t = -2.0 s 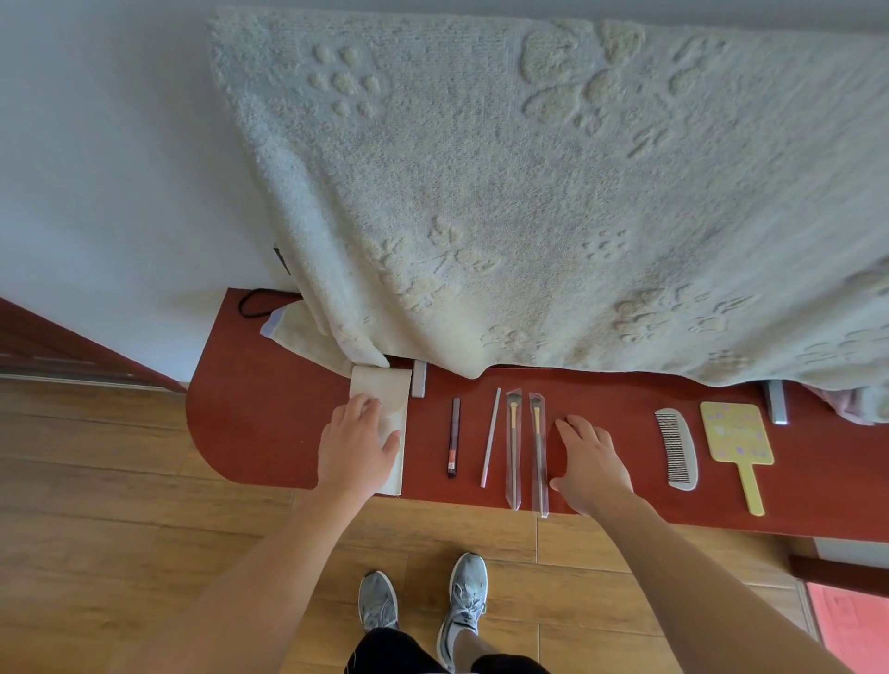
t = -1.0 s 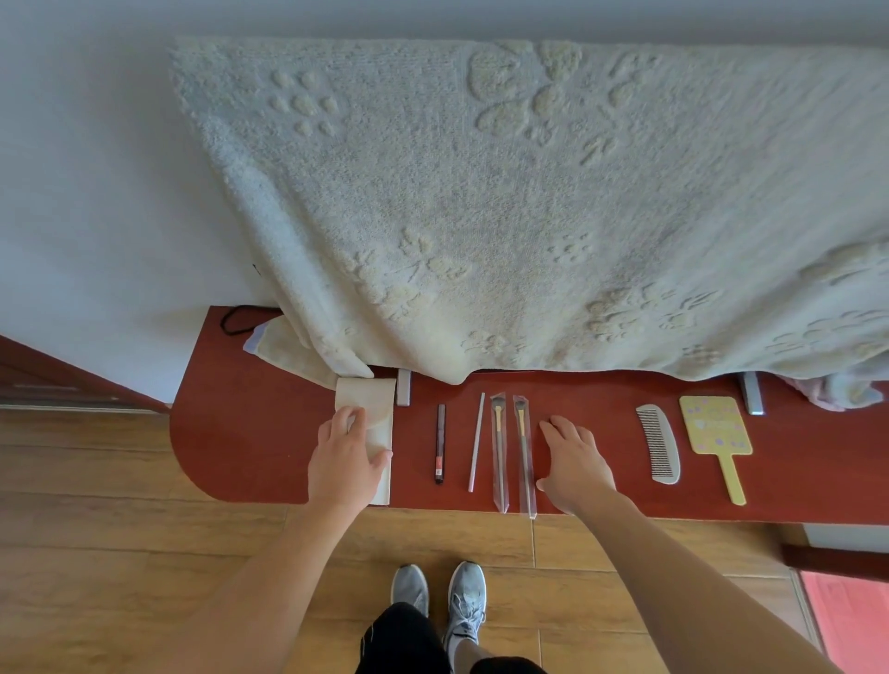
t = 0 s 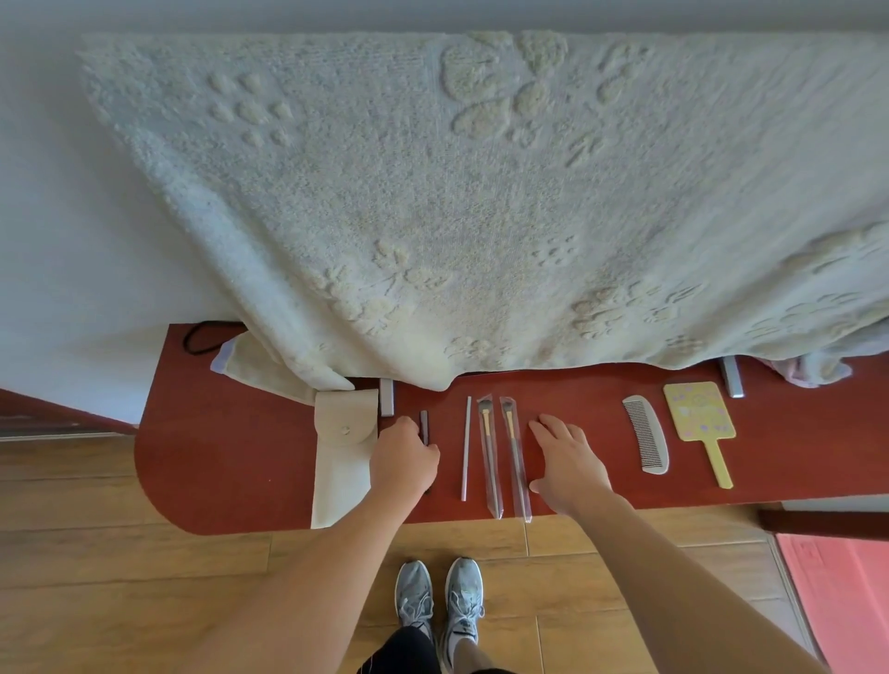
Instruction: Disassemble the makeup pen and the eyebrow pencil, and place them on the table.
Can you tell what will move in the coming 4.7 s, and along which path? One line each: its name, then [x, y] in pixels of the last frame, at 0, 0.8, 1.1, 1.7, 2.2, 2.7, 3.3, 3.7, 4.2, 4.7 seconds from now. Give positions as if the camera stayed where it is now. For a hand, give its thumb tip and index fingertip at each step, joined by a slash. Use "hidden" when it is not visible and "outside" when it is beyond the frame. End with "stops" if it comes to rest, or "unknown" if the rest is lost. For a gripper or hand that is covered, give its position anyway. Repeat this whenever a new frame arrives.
dark makeup pen: [426, 445] [456, 472] [465, 480] [438, 487] [406, 485] [383, 487] [331, 506] [316, 472] [300, 467] [313, 462]
dark makeup pen cap: [424, 421] [464, 419] [474, 418] [443, 422] [417, 419] [400, 423] [418, 369] [399, 451] [400, 483] [401, 485]
left hand: [433, 443]/[420, 434] [460, 456]/[473, 446] [467, 461]/[481, 452] [437, 469]/[452, 468] [402, 466]/[425, 467] [379, 469]/[404, 467] [328, 498]/[349, 496] [314, 467]/[329, 455] [301, 457]/[309, 446] [318, 451]/[323, 442]
right hand: [532, 475]/[534, 412] [506, 408]/[509, 375] [479, 412]/[468, 393] [448, 427]/[435, 402] [420, 420]/[411, 398] [402, 422]/[398, 402] [422, 362]/[418, 340] [394, 443]/[395, 432] [400, 471]/[401, 456] [398, 467]/[408, 445]

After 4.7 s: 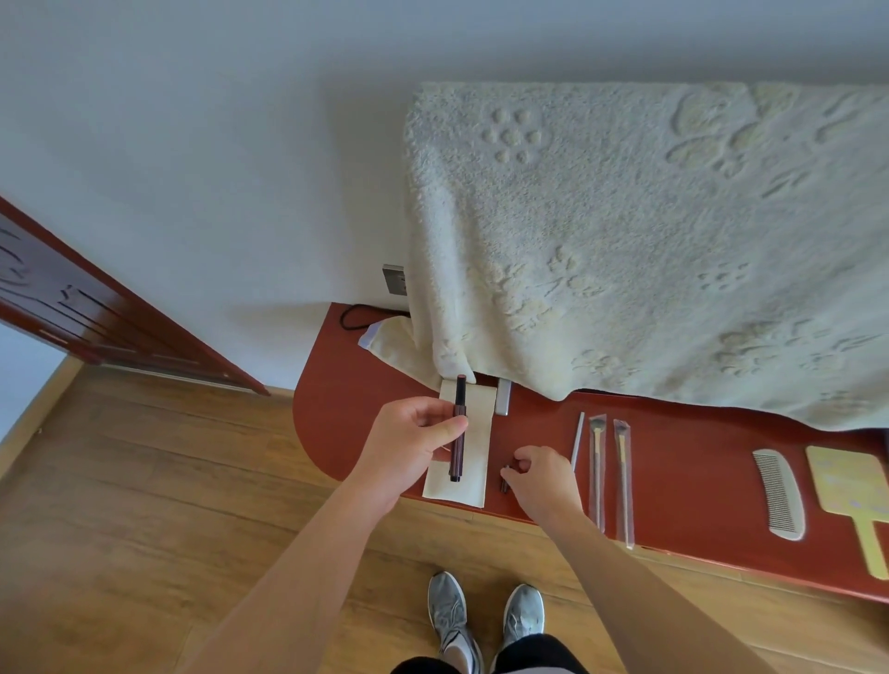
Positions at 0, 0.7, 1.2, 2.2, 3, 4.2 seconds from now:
dark makeup pen: [458, 428] [530, 434] [540, 445] [543, 437] [536, 446] [536, 446]
thin pink eyebrow pencil: [576, 445] [576, 445] [576, 445] [576, 445] [572, 456] [585, 473]
left hand: [463, 420]/[467, 414] [539, 425]/[541, 421] [553, 442]/[550, 443] [561, 443]/[547, 424] [574, 454]/[570, 440] [586, 479]/[597, 464]
right hand: [508, 462]/[518, 445] [654, 500]/[657, 448] [646, 501]/[656, 447] [650, 500]/[657, 446] [651, 499]/[656, 446] [601, 405]/[592, 392]

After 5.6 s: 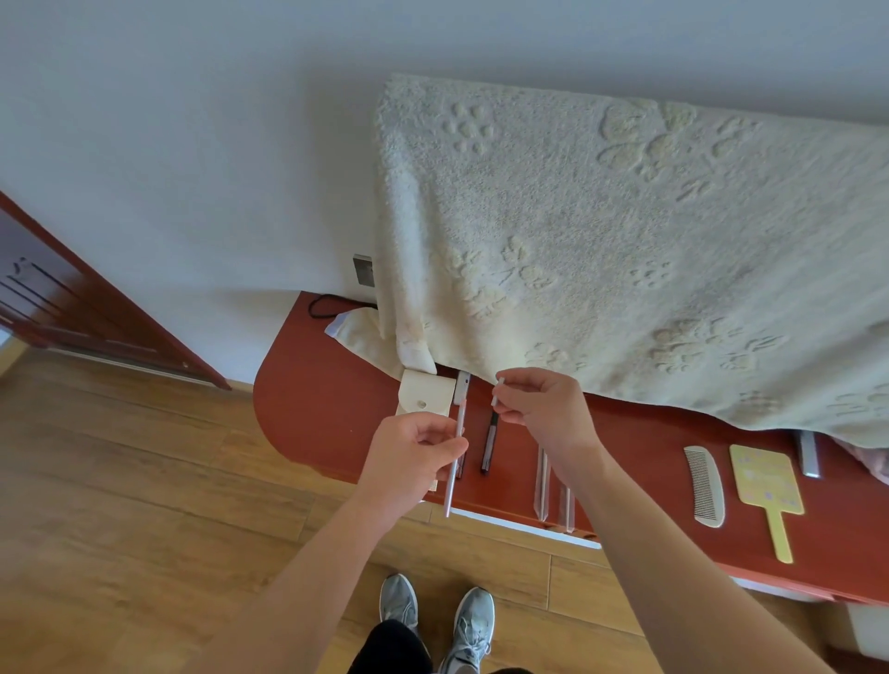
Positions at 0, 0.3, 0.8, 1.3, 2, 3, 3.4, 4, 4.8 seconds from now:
thin pink eyebrow pencil: [456, 450] [431, 439] [406, 429] [401, 419] [421, 415] [521, 445] [524, 453] [523, 453] [526, 463]
small pink eyebrow pencil cap: [497, 392] [477, 407] [465, 419] [463, 421] [463, 430] stops
left hand: [462, 440]/[466, 435] [439, 431]/[443, 425] [414, 423]/[415, 414] [407, 413]/[410, 405] [427, 410]/[429, 402] [528, 435]/[524, 429] [531, 443]/[528, 442] [536, 442]/[528, 440] [547, 452]/[548, 407]
right hand: [499, 389]/[498, 379] [478, 406]/[477, 396] [470, 421]/[463, 418] [472, 431]/[464, 434] [463, 421]/[465, 412] [587, 480]/[600, 439] [592, 501]/[604, 448] [594, 498]/[605, 447] [646, 513]/[665, 508]

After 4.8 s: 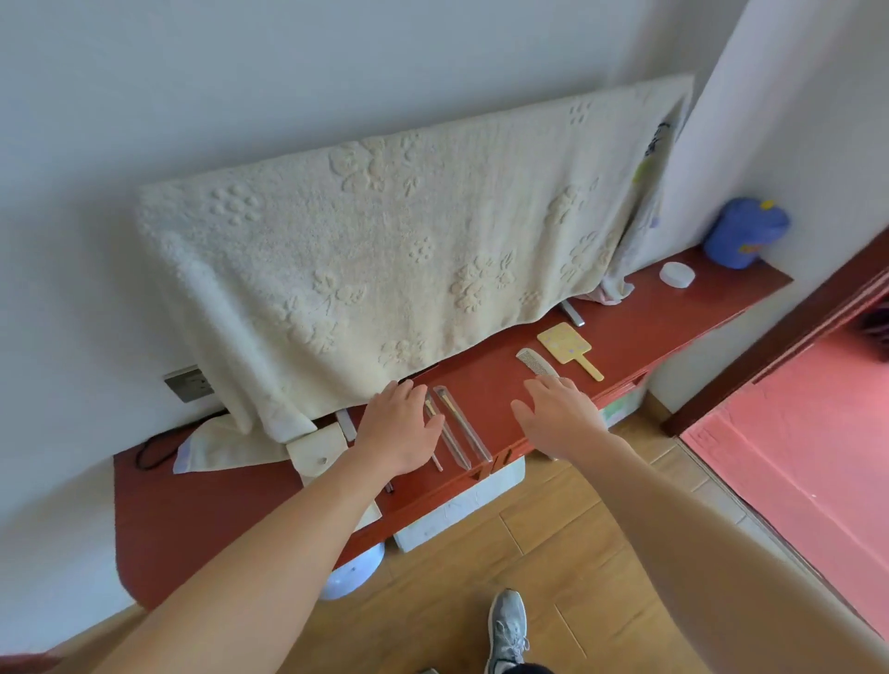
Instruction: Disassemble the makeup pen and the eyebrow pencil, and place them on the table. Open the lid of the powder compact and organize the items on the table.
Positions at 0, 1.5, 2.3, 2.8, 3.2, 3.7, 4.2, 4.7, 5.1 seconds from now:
left hand: [439, 408]/[420, 381] [834, 415]/[802, 373] [857, 324]/[831, 300] [857, 304]/[824, 281] [803, 262]/[777, 249] [772, 232]/[745, 223] [761, 223]/[734, 221] [715, 217]/[690, 209] [703, 225]/[679, 221]
right hand: [517, 396]/[526, 388] outside outside outside outside/[882, 267] [844, 229]/[830, 230] [811, 206]/[794, 210] [759, 204]/[740, 199] [734, 212]/[720, 215]

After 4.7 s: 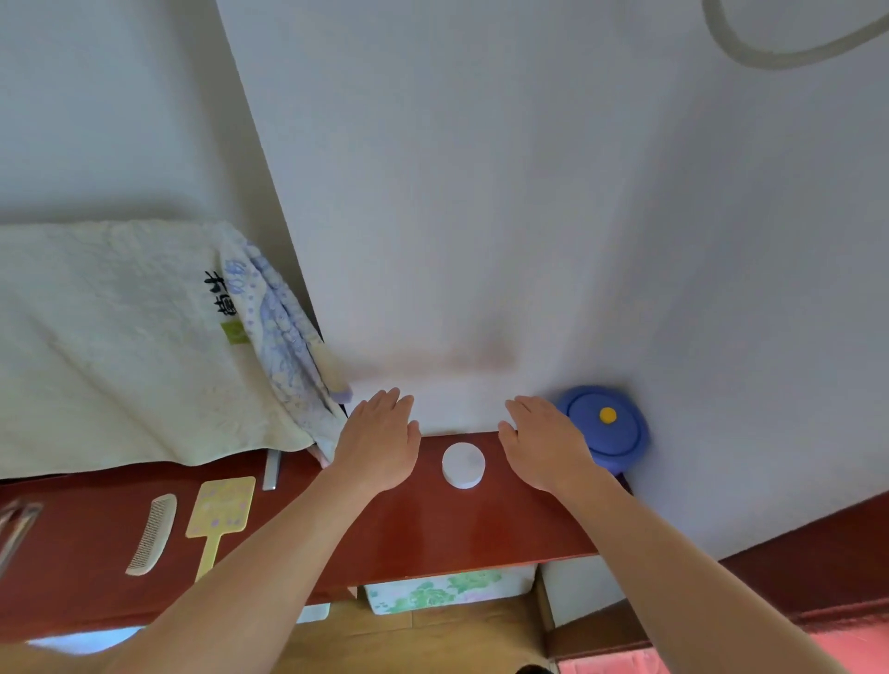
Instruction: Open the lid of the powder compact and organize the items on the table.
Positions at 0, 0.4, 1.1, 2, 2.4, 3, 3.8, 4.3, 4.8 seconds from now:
left hand: [414, 417]/[408, 389] [423, 418]/[415, 398] [455, 493]/[434, 441] [464, 491]/[441, 463] [465, 493]/[441, 466] [464, 496]/[443, 465] [460, 503]/[447, 469] [461, 501]/[440, 462] [443, 478]/[414, 436]
right hand: [505, 418]/[509, 396] [499, 412]/[501, 406] [473, 474]/[468, 428] [470, 482]/[463, 443] [471, 483]/[463, 446] [469, 462]/[464, 442] [468, 436]/[468, 447] [473, 439]/[475, 433] [472, 439]/[483, 412]

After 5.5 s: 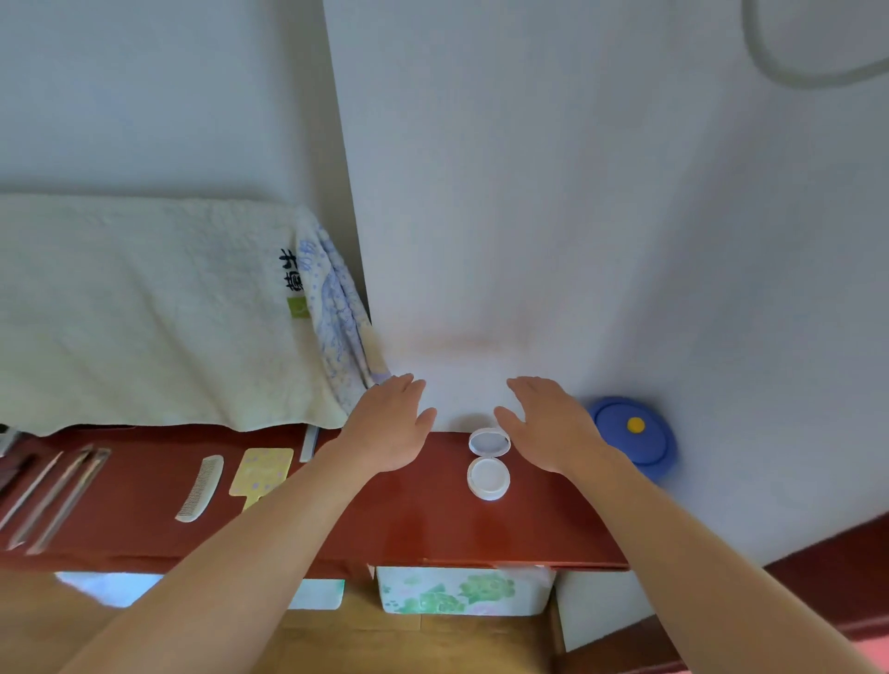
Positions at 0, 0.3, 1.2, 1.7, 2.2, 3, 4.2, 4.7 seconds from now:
left hand: [429, 405]/[418, 385] [418, 396]/[398, 391] [234, 532]/[220, 514] outside outside outside outside outside
right hand: [501, 406]/[511, 377] [524, 400]/[530, 388] [384, 470]/[389, 444] [92, 629]/[117, 560] outside outside outside outside/[11, 397]

